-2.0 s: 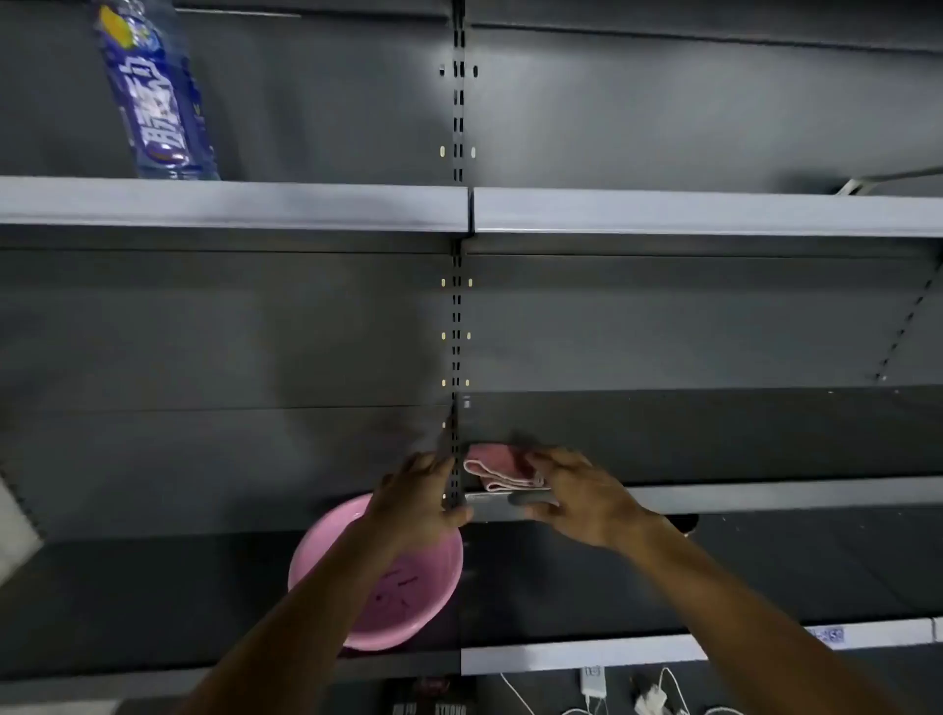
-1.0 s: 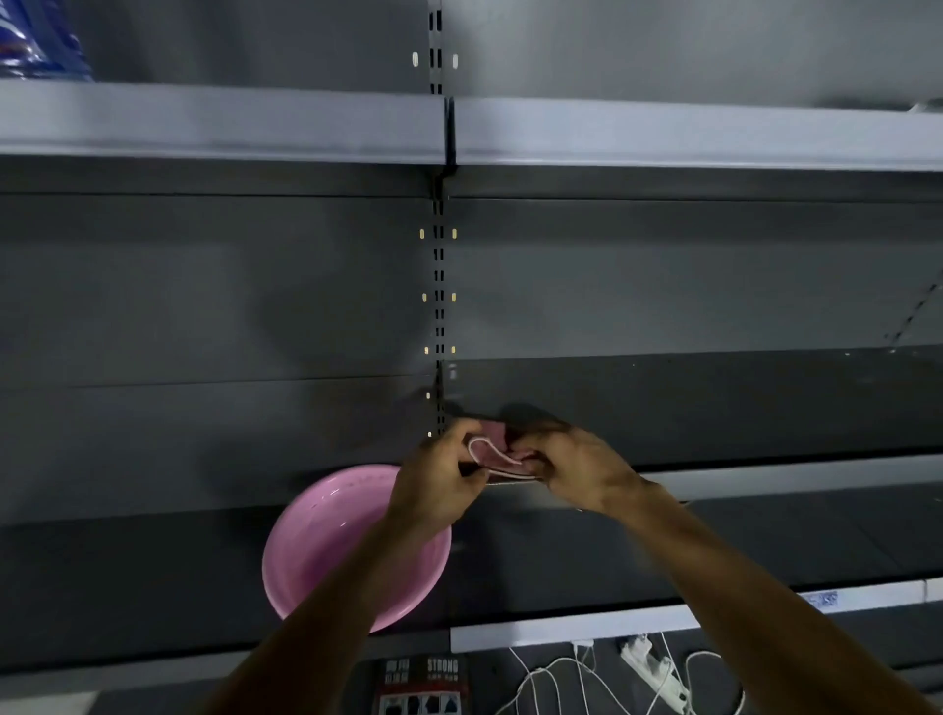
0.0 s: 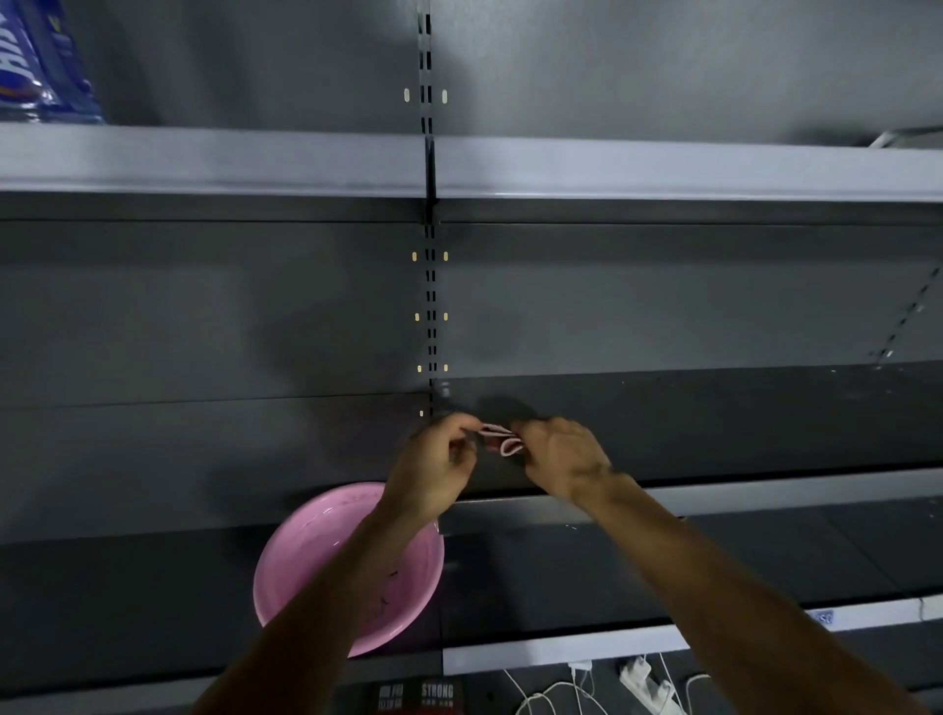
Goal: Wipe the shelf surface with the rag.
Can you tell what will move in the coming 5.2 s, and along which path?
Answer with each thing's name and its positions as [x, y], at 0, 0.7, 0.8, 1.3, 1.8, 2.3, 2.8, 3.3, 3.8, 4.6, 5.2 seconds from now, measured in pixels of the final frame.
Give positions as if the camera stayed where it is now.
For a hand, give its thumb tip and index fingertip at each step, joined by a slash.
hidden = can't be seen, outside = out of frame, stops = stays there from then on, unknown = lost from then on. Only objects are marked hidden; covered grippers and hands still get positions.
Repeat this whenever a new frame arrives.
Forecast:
pink rag with white trim: [500, 439] [663, 512] [729, 547] outside outside outside outside outside outside outside outside
left hand: [467, 448]/[484, 431] [584, 511]/[596, 464] [634, 540]/[648, 494] outside outside outside outside outside outside outside outside
right hand: [518, 453]/[514, 439] [700, 539]/[666, 490] [769, 579]/[724, 531] outside outside outside outside outside outside outside outside

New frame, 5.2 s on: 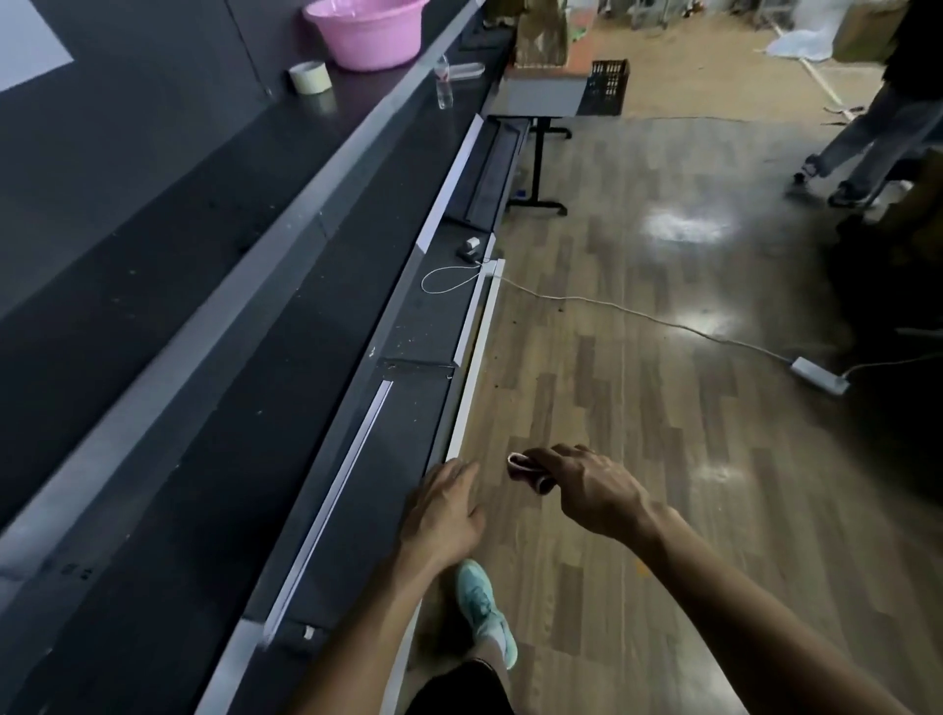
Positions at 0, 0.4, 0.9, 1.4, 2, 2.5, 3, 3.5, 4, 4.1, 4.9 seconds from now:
pink rag with white trim: [529, 470] [514, 324] [490, 218] [464, 142] [369, 80] [354, 92] [346, 105] [345, 108] [322, 85] [327, 78] [309, 97]
left hand: [482, 500]/[479, 454] [475, 343]/[472, 315] [464, 238]/[449, 216] [443, 159]/[426, 136] [354, 116]/[332, 107] [344, 125]/[322, 122] [331, 124]/[308, 121] [309, 140]/[285, 139] [297, 153]/[275, 151] [297, 152]/[277, 150] [292, 156]/[270, 154]
right hand: [569, 470]/[524, 442] [540, 326]/[508, 315] [516, 215]/[484, 210] [478, 134]/[455, 145] [389, 81]/[364, 73] [372, 94]/[358, 88] [364, 104]/[350, 102] [363, 108]/[352, 105] [315, 83]/[325, 92] [322, 76]/[330, 85] [309, 87]/[316, 98]

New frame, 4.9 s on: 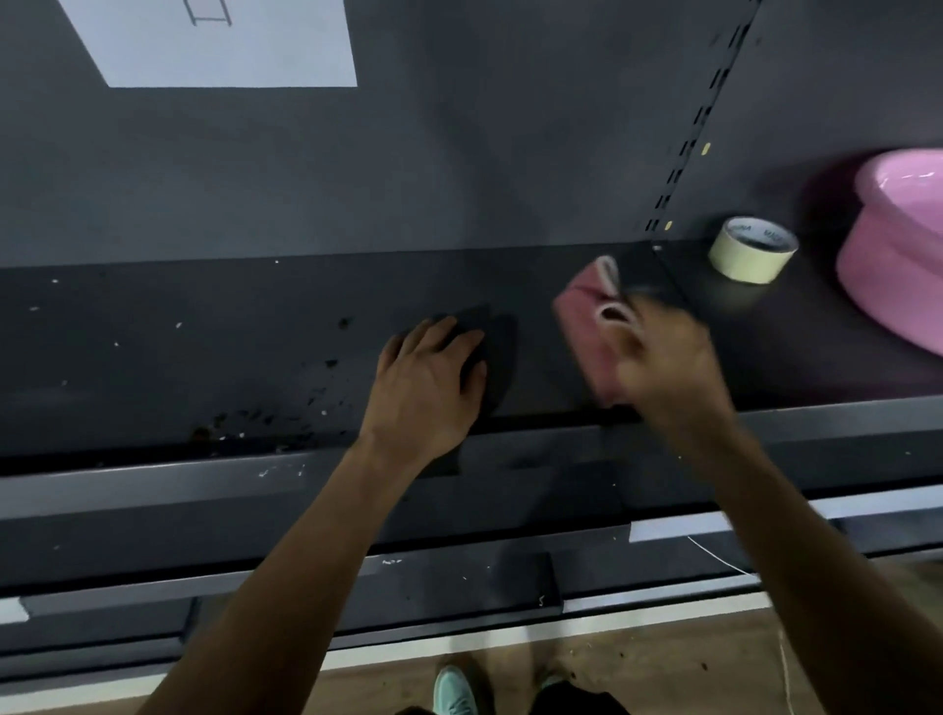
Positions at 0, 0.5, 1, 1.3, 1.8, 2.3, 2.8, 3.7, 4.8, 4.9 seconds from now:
pink rag with white trim: [594, 324] [566, 341] [694, 290] [588, 313] [648, 263] [535, 275] [632, 229] [497, 249] [534, 288] [569, 314]
left hand: [478, 362]/[475, 329] [481, 362]/[479, 326] [494, 344]/[492, 307] [495, 337]/[491, 302] [497, 337]/[481, 302] [499, 331]/[483, 293] [499, 330]/[479, 293] [494, 335]/[467, 301] [382, 347]/[381, 314] [381, 349]/[380, 313]
right hand: [604, 316]/[611, 331] [567, 352]/[582, 356] [683, 266]/[710, 315] [595, 331]/[593, 313] [632, 251]/[658, 285] [539, 288]/[541, 274] [631, 242]/[638, 249] [491, 261]/[509, 273] [517, 285]/[550, 319] [547, 304]/[576, 329]

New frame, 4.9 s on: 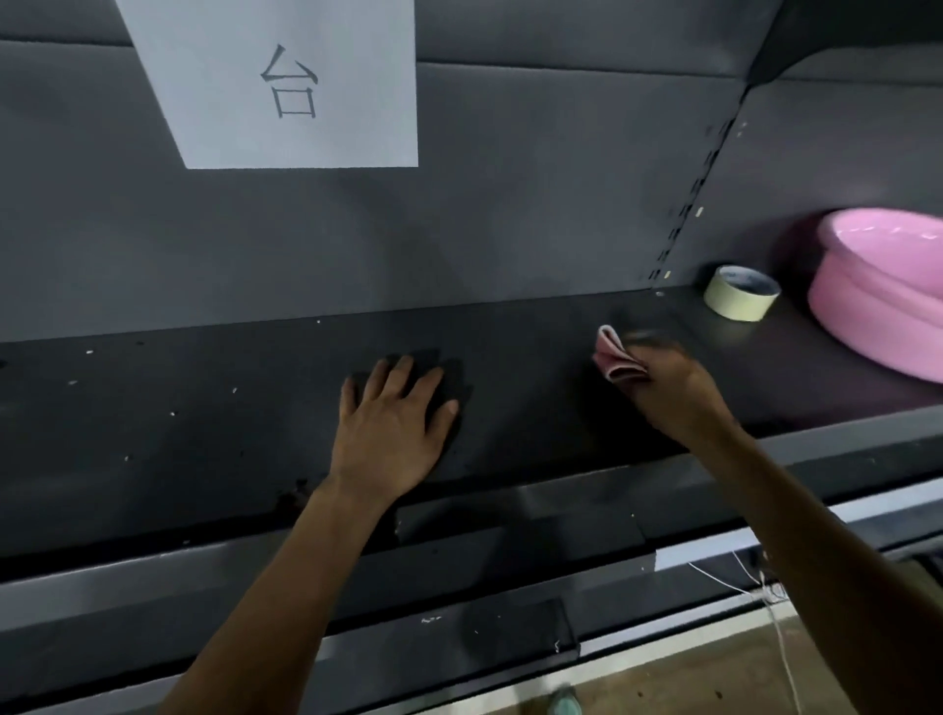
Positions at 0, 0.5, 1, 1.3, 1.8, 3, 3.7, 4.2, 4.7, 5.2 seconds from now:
pink rag with white trim: [616, 358] [455, 382] [614, 380] [539, 416] [533, 382] [480, 410] [498, 360] [355, 393] [532, 317] [315, 364]
left hand: [449, 401]/[436, 366] [439, 399]/[432, 380] [448, 402]/[434, 372] [444, 402]/[428, 381] [404, 424]/[385, 389] [329, 444]/[328, 407] [326, 436]/[330, 401] [328, 437]/[328, 396] [327, 430]/[325, 394] [307, 422]/[308, 393]
right hand: [598, 350]/[620, 371] [468, 398]/[464, 385] [611, 386]/[627, 387] [575, 442]/[555, 420] [525, 375]/[547, 394] [470, 420]/[497, 436] [481, 349]/[520, 382] [370, 410]/[373, 403] [519, 304]/[540, 329] [341, 380]/[333, 374]

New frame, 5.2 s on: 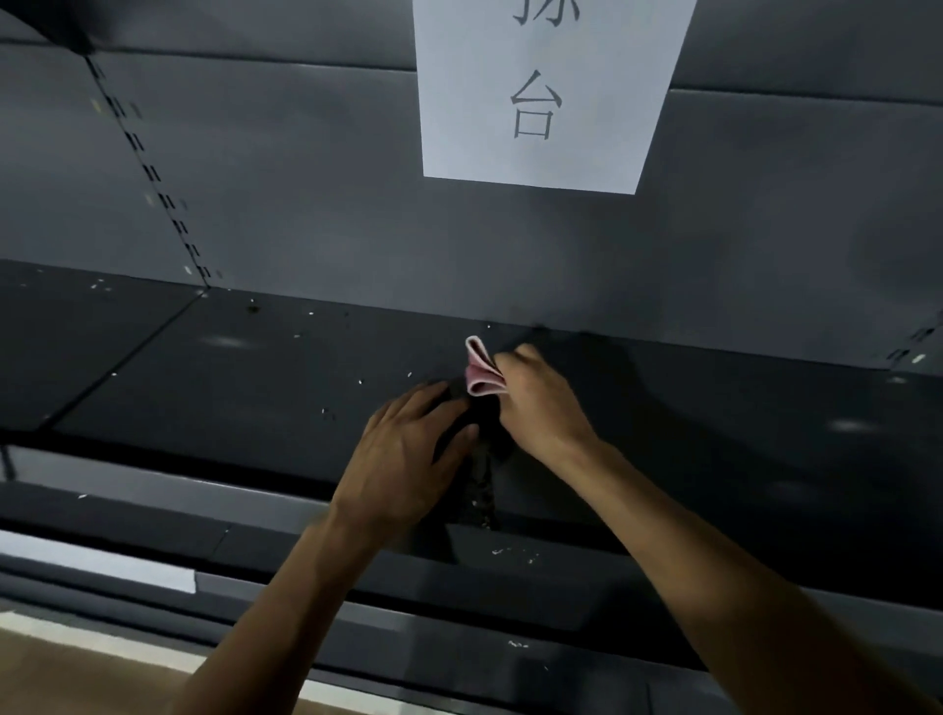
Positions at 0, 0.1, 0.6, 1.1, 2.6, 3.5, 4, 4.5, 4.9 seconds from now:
pink rag with white trim: [483, 370] [507, 359] [581, 332] [462, 332] [477, 402] [449, 370] [540, 410] [444, 451] [456, 429]
left hand: [471, 427]/[473, 397] [443, 416]/[444, 389] [404, 394]/[408, 366] [404, 394]/[408, 361] [403, 404]/[409, 363] [360, 425]/[370, 386] [357, 424]/[368, 389] [354, 427]/[359, 400] [313, 420]/[318, 389]
right hand: [503, 392]/[497, 383] [509, 375]/[516, 375] [586, 351]/[593, 341] [469, 346]/[463, 336] [489, 424]/[490, 421] [444, 385]/[460, 386] [521, 394]/[556, 427] [461, 479]/[462, 459] [441, 421]/[467, 435]

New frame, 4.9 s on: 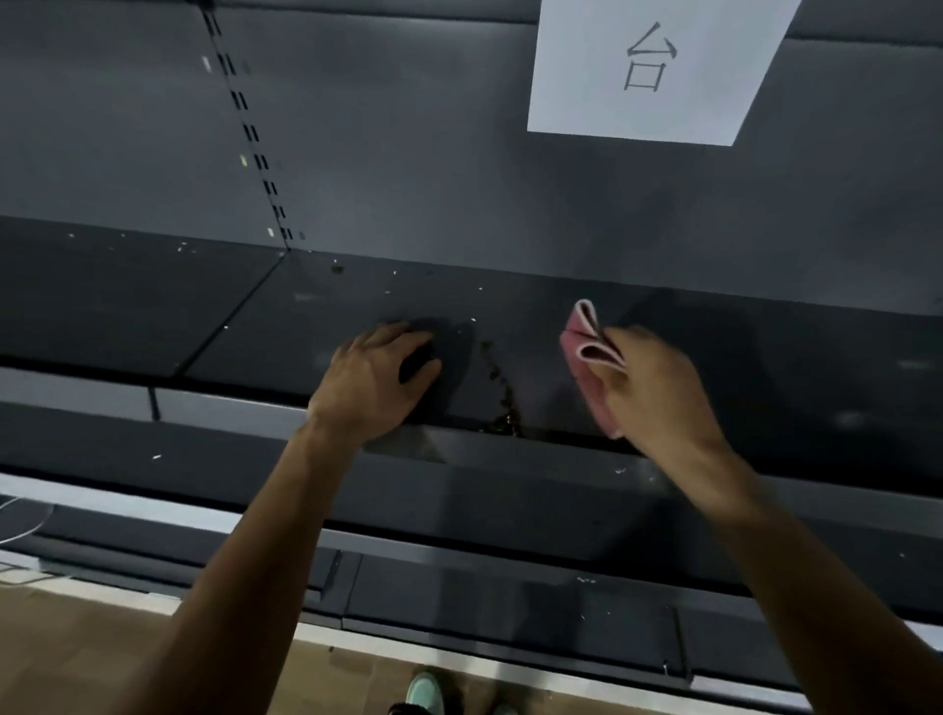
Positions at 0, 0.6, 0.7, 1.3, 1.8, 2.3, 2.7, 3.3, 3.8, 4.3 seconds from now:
pink rag with white trim: [591, 358] [485, 372] [468, 367] [563, 416] [460, 413] [527, 423] [439, 384] [415, 412] [429, 408] [367, 358]
left hand: [434, 361]/[424, 337] [432, 359]/[425, 331] [427, 360]/[422, 335] [424, 360]/[420, 334] [419, 350]/[418, 329] [413, 350]/[416, 325] [357, 349]/[358, 321] [335, 345]/[339, 322] [325, 340]/[335, 321] [294, 347]/[300, 323]
right hand: [585, 348]/[593, 366] [493, 391]/[500, 380] [473, 370]/[479, 384] [619, 407]/[542, 415] [490, 404]/[442, 403] [562, 412]/[493, 414] [463, 385]/[417, 374] [439, 409]/[388, 404] [453, 401]/[397, 409] [374, 362]/[353, 342]

